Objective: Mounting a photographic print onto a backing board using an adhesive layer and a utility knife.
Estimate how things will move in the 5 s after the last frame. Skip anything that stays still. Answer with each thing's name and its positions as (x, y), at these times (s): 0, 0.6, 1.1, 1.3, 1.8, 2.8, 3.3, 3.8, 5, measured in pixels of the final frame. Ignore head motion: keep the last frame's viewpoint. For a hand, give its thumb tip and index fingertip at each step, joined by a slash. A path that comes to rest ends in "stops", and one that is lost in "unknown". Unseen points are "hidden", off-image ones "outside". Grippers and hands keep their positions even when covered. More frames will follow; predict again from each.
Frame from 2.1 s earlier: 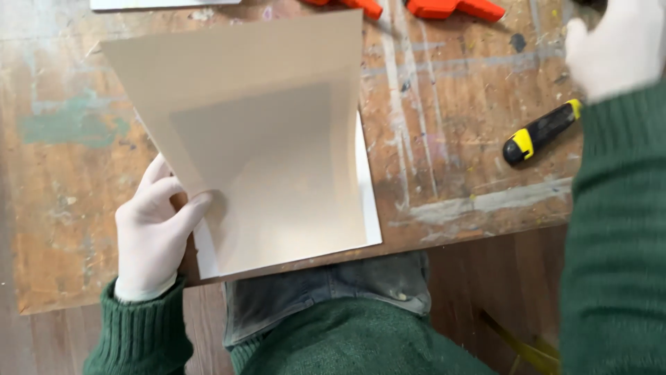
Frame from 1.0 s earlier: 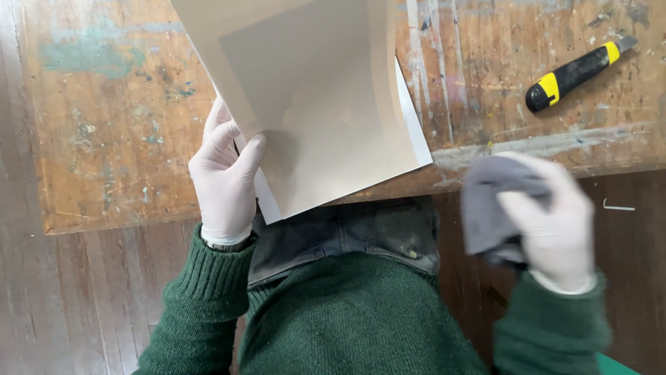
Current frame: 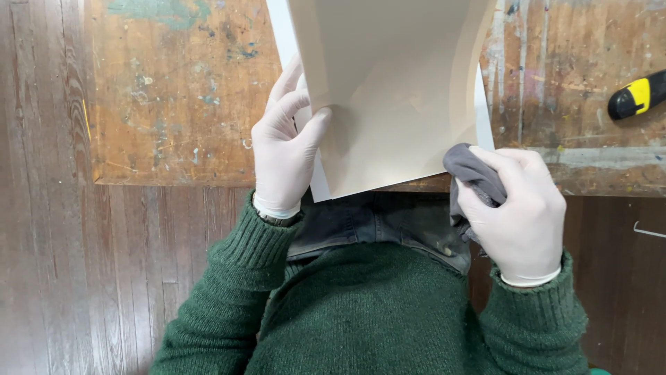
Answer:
beige adhesive-backed sheet: (390, 65) (390, 68) (389, 66) (395, 66) (394, 63) (392, 64) (390, 65) (406, 75) (404, 77)
grey cloth: (475, 185) (380, 197) (441, 254) (445, 259) (476, 266) (468, 238) (467, 235) (492, 222) (486, 221)
right hand: (464, 179)/(477, 147) (377, 209)/(379, 174) (448, 254)/(428, 219) (453, 253)/(437, 192) (473, 222)/(456, 235) (464, 183)/(458, 189) (470, 185)/(470, 186) (496, 174)/(496, 173) (487, 173)/(488, 173)

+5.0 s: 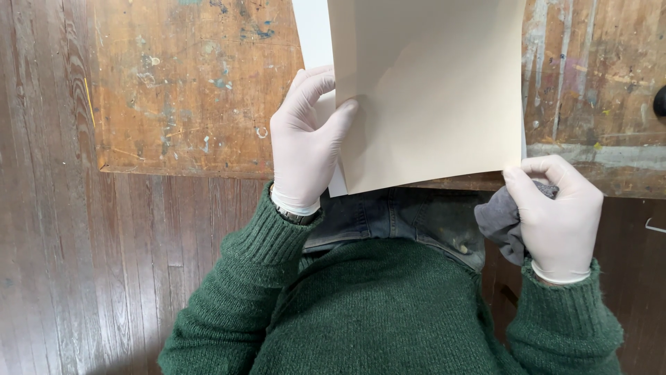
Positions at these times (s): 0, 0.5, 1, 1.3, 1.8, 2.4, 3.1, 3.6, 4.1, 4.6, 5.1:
beige adhesive-backed sheet: (429, 63) (426, 62) (422, 59) (418, 59) (420, 56) (422, 50) (419, 41) (421, 42) (414, 46) (416, 56) (419, 57)
grey cloth: (503, 219) (500, 217) (501, 215) (480, 222) (434, 223) (463, 210) (489, 201) (498, 190) (500, 196) (514, 219) (469, 179)
right hand: (511, 171)/(511, 169) (508, 170)/(510, 169) (514, 170)/(517, 171) (462, 201)/(469, 162) (418, 202)/(416, 172) (451, 190)/(463, 156) (473, 183)/(491, 146) (478, 174)/(495, 137) (483, 177)/(494, 143) (505, 195)/(534, 185) (438, 180)/(474, 161)

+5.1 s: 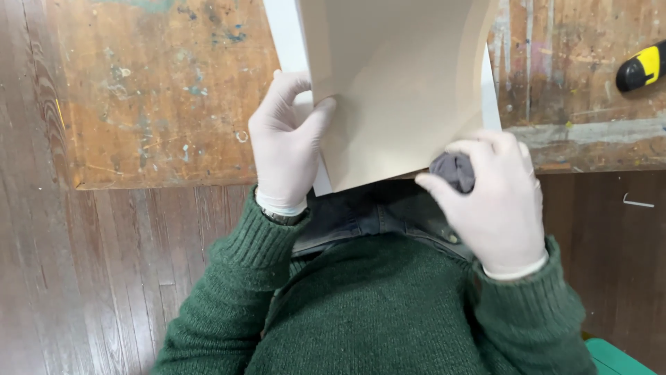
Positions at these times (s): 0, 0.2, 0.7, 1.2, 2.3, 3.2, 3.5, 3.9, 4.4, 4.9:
beige adhesive-backed sheet: (395, 57) (399, 55) (396, 44) (399, 31) (350, 41) (395, 33) (396, 35) (391, 37) (377, 45) (386, 45)
white backing board: (388, 75) (388, 75) (388, 75) (388, 75) (342, 61) (385, 52) (388, 49) (391, 52) (376, 56) (386, 56)
grey cloth: (454, 172) (467, 173) (445, 167) (449, 159) (377, 164) (466, 121) (468, 122) (466, 121) (477, 125) (436, 128)
left hand: (328, 104)/(327, 81) (332, 102)/(332, 81) (333, 104)/(333, 73) outside outside/(302, 7) (312, 19)/outside (302, 22)/(308, 2) (302, 10)/outside (298, 4)/outside (302, 4)/outside
right hand: (424, 176)/(457, 155) (449, 181)/(468, 150) (428, 165)/(442, 142) (435, 156)/(446, 137) (386, 153)/(390, 137) (453, 113)/(464, 100) (455, 117)/(468, 102) (456, 116)/(471, 105) (461, 119)/(472, 103) (428, 126)/(429, 112)

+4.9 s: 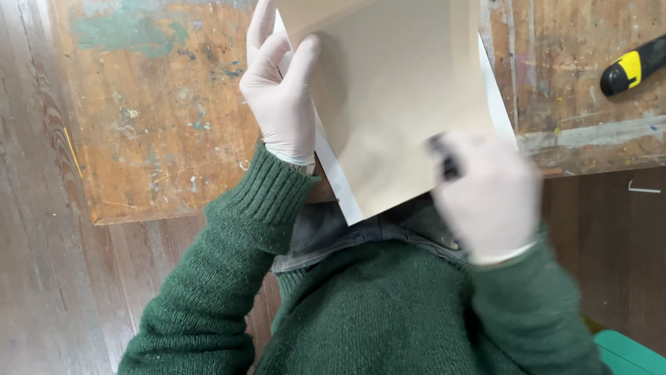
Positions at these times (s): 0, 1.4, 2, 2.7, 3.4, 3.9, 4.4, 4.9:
beige adhesive-backed sheet: (393, 81) (405, 89) (407, 95) (412, 91) (399, 96) (398, 93) (398, 93) (405, 90)
white backing board: (395, 96) (397, 110) stops
grey cloth: (445, 159) (375, 244) (378, 222) (368, 234) (475, 186) (478, 170) (462, 170) (395, 186)
left hand: (311, 48)/(307, 20) (321, 46)/(326, 37) (327, 49)/(329, 34) (324, 46)/(320, 46) (319, 47)/(319, 47) (320, 45)/(314, 61) (320, 46)/(320, 43) (325, 47)/(322, 26)
right hand: (438, 157)/(439, 144) (385, 239)/(366, 229) (383, 221)/(369, 201) (384, 229)/(368, 220) (451, 174)/(464, 162) (462, 156)/(476, 142) (441, 156)/(454, 140) (384, 178)/(384, 167)

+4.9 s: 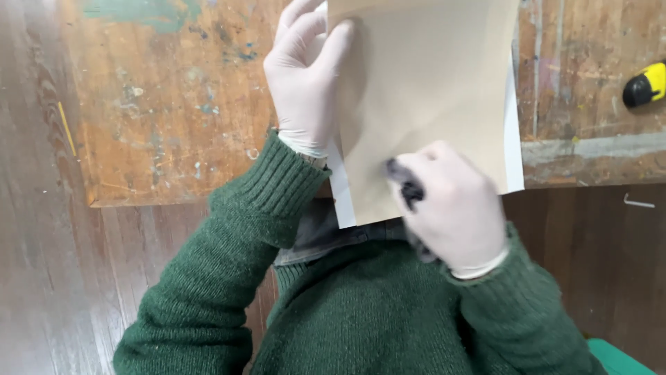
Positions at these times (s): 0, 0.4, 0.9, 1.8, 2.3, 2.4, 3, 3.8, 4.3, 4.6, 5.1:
beige adhesive-backed sheet: (425, 89) (420, 90) (421, 88) (418, 95) (422, 92) (419, 92) (421, 96) (420, 98) (416, 99) (413, 99) (420, 97)
grey cloth: (407, 187) (399, 177) (396, 191) (425, 190) (458, 177) (457, 154) (399, 169) (480, 218) (534, 234) (511, 240) (539, 278)
left hand: (345, 37)/(344, 14) (345, 38)/(346, 19) (343, 38)/(344, 20) (344, 43)/(346, 25) (344, 45)/(345, 20) (347, 46)/(348, 22) (345, 44)/(344, 25) (345, 48)/(347, 34) (348, 47)/(342, 69) (348, 47)/(347, 59) (350, 48)/(350, 56)
right hand: (397, 179)/(398, 167) (393, 164)/(399, 153) (398, 177)/(400, 165) (416, 178)/(417, 168) (440, 172)/(443, 160) (440, 145)/(450, 138) (394, 162)/(391, 149) (461, 206)/(472, 189) (512, 218)/(530, 198) (510, 192)/(529, 179) (502, 234)/(521, 176)

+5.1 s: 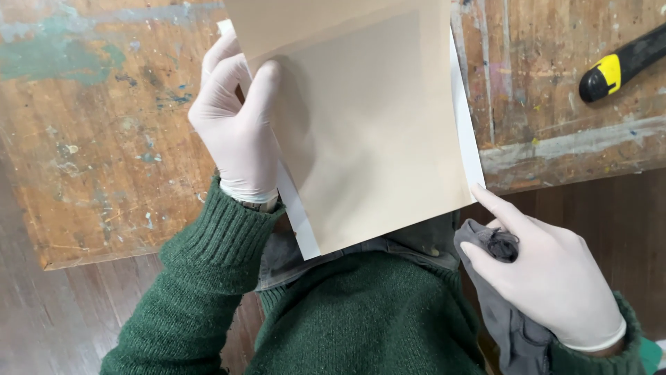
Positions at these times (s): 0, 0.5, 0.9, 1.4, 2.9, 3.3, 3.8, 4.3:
beige adhesive-backed sheet: (354, 112) (347, 110) (346, 108) (347, 113) (352, 120) (352, 126) (355, 119) (355, 119)
grey cloth: (497, 281) (507, 295) (518, 294) (530, 282) (490, 252) (429, 208) (397, 211) (422, 233)
left hand: (271, 72)/(274, 79) (270, 73)/(271, 82) (270, 69)/(271, 79) (271, 68)/(272, 71) (267, 71)/(270, 87) (268, 71)/(264, 92) (266, 72)/(268, 63) (268, 70)/(267, 53)
right hand: (459, 239)/(473, 176) (454, 246)/(461, 162) (451, 234)/(463, 140) (453, 217)/(460, 126) (465, 222)/(488, 186) (408, 182)/(431, 173) (381, 207)/(378, 181) (410, 196)/(425, 182)

